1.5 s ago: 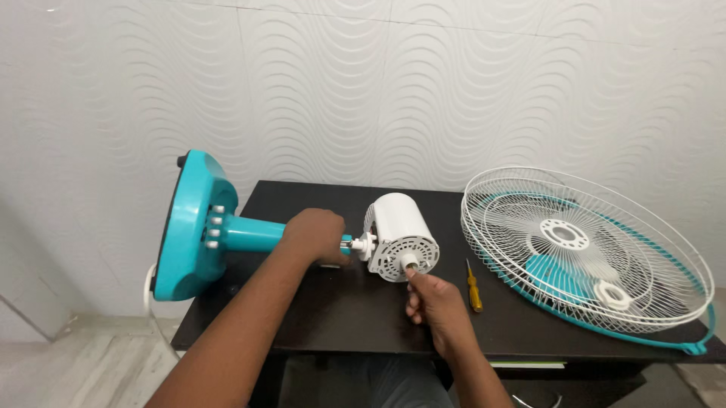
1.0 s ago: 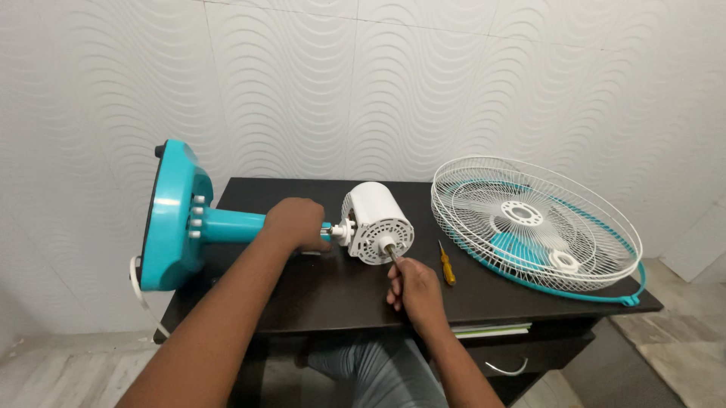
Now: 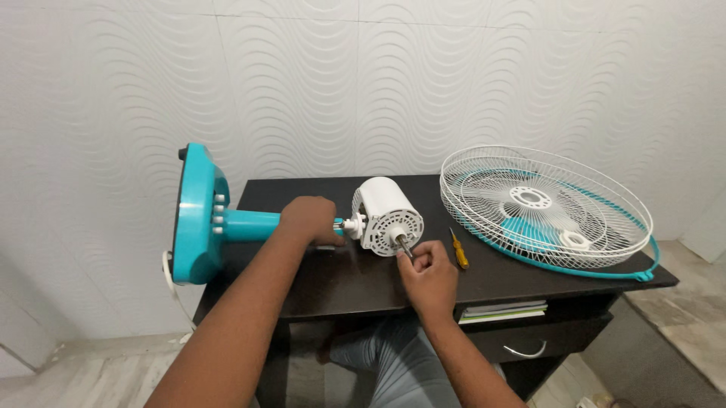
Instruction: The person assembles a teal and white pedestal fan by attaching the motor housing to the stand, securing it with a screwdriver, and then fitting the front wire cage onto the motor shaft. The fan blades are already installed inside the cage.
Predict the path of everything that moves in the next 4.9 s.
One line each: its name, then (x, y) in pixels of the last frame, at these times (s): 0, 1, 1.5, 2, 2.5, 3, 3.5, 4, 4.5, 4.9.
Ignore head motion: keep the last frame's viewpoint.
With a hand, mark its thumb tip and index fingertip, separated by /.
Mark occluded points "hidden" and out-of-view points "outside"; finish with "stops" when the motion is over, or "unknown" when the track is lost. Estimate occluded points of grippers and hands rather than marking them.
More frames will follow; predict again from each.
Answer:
right hand: (401, 251)/(411, 260) (407, 249)/(406, 268) (408, 250)/(407, 273) (410, 247)/(402, 271) (417, 246)/(406, 267) (404, 248)/(412, 268) (400, 254)/(411, 271) (401, 251)/(411, 269) (398, 256)/(414, 268) (408, 249)/(406, 269)

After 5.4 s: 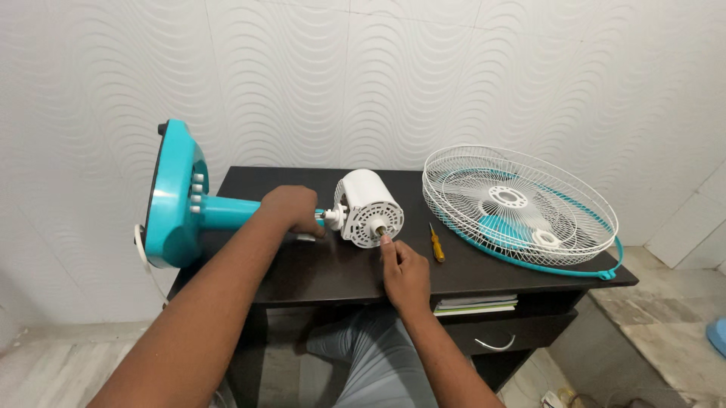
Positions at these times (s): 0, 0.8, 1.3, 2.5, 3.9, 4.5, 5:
teal fan stand with white motor: (252, 214) (247, 227) (242, 226) (259, 220) (261, 218) (254, 218) (253, 212)
white wire fan cage: (507, 197) (507, 197) (507, 197) (507, 197) (504, 194) (476, 102) (426, 137)
white plastic lock nut: (546, 239) (546, 239) (546, 239) hidden (563, 234) (543, 171) hidden
left hand: (318, 238)/(304, 219) (334, 249)/(316, 242) (336, 257)/(321, 233) (360, 242)/(346, 205) (363, 242)/(349, 204) (338, 237)/(354, 194) (341, 230)/(329, 214)
right hand: (386, 237)/(388, 262) (370, 249)/(430, 217) (368, 248)/(416, 222) (498, 216)/(499, 210) (490, 216)/(498, 210) (475, 204)/(485, 197) (448, 211)/(455, 200)

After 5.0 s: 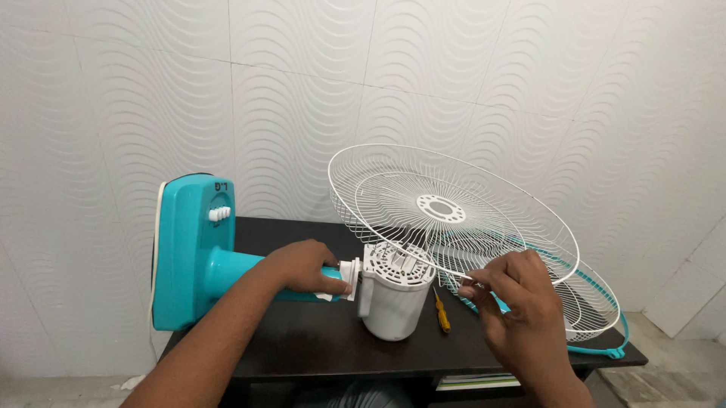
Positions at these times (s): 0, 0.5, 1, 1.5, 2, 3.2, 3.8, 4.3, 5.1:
teal fan stand with white motor: (252, 270) (248, 273) (249, 268) (252, 268) (243, 266) (271, 280) stops
white wire fan cage: (441, 210) (443, 212) (444, 212) (436, 202) (405, 231) (397, 254) stops
white plastic lock nut: hidden hidden hidden hidden (498, 293) (483, 318) (488, 311) (496, 305) (494, 313)
left hand: (344, 294)/(331, 273) (348, 298)/(308, 271) (349, 294)/(304, 279) (349, 293)/(305, 279) (344, 279)/(342, 252) (272, 243)/(262, 257) stops
right hand: (463, 288)/(471, 277) (466, 302)/(473, 288) (466, 275)/(475, 264) (473, 301)/(481, 291) (459, 344)/(468, 329) (444, 367)/(450, 347) (464, 365)/(460, 347) (498, 357)/(483, 333) (477, 366)/(461, 349)

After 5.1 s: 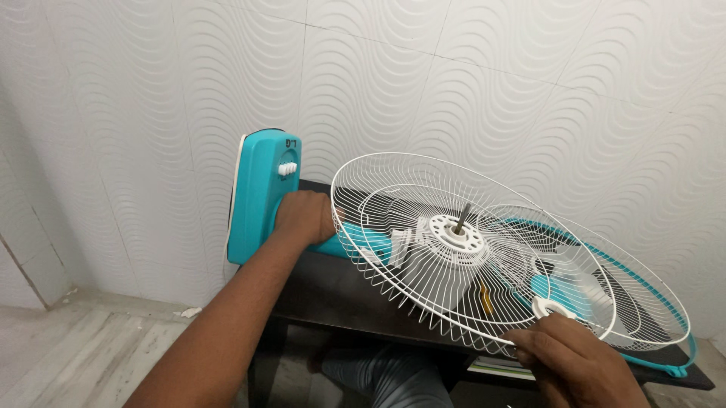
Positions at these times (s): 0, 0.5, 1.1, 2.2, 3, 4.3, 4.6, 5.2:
white plastic lock nut: (550, 308) (548, 310) (548, 309) (551, 315) (549, 331) (543, 326) stops
right hand: (521, 356)/(507, 337) (522, 348)/(509, 327) (517, 339)/(512, 318) (480, 342)/(468, 320) (447, 361)/(460, 339) (451, 361)/(461, 342) (461, 356)/(467, 336) (451, 353)/(464, 337)

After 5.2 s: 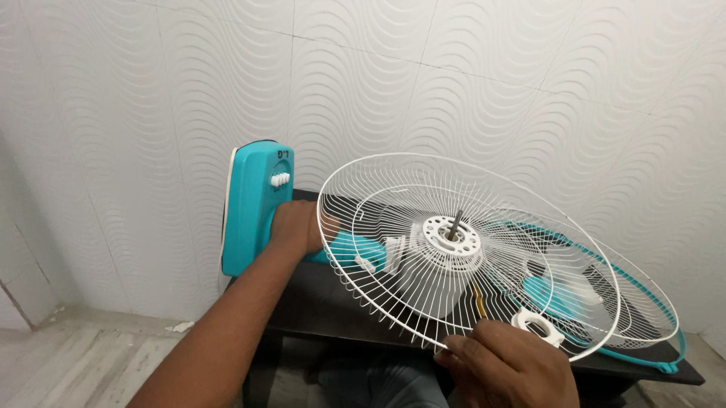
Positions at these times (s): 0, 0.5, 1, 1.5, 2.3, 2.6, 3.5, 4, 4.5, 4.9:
white plastic lock nut: (537, 329) (534, 341) (521, 341) (505, 338) (488, 348) (488, 348) (491, 302) (713, 296) (620, 305) (567, 242)
left hand: (328, 220)/(318, 228) (331, 220)/(322, 227) (330, 221)/(320, 227) (335, 212)/(323, 221) (332, 195)/(330, 205) (332, 210)/(322, 217) (328, 213)/(319, 220) (327, 212)/(318, 213) (327, 211)/(316, 212) (324, 215)/(314, 219)
right hand: (446, 362)/(459, 346) (438, 371)/(449, 352) (417, 356)/(419, 330) (388, 336)/(392, 310) (483, 353)/(486, 317) (495, 324)/(503, 316) (473, 311)/(483, 284) (695, 283)/(723, 283) (610, 307)/(626, 305) (558, 257)/(573, 238)

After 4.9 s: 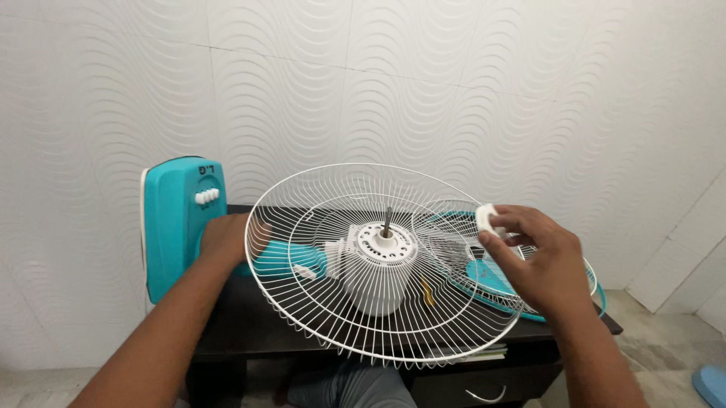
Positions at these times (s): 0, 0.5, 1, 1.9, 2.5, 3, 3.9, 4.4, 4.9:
white plastic lock nut: (489, 222) (389, 220) (387, 238) stops
right hand: (482, 238)/(493, 218) (387, 233)/(386, 210) (384, 252)/(383, 229) (397, 253)/(375, 231) (391, 255)/(380, 228) (389, 262)/(411, 243) (393, 249)/(384, 223) (382, 251)/(391, 227) (395, 248)/(385, 220)

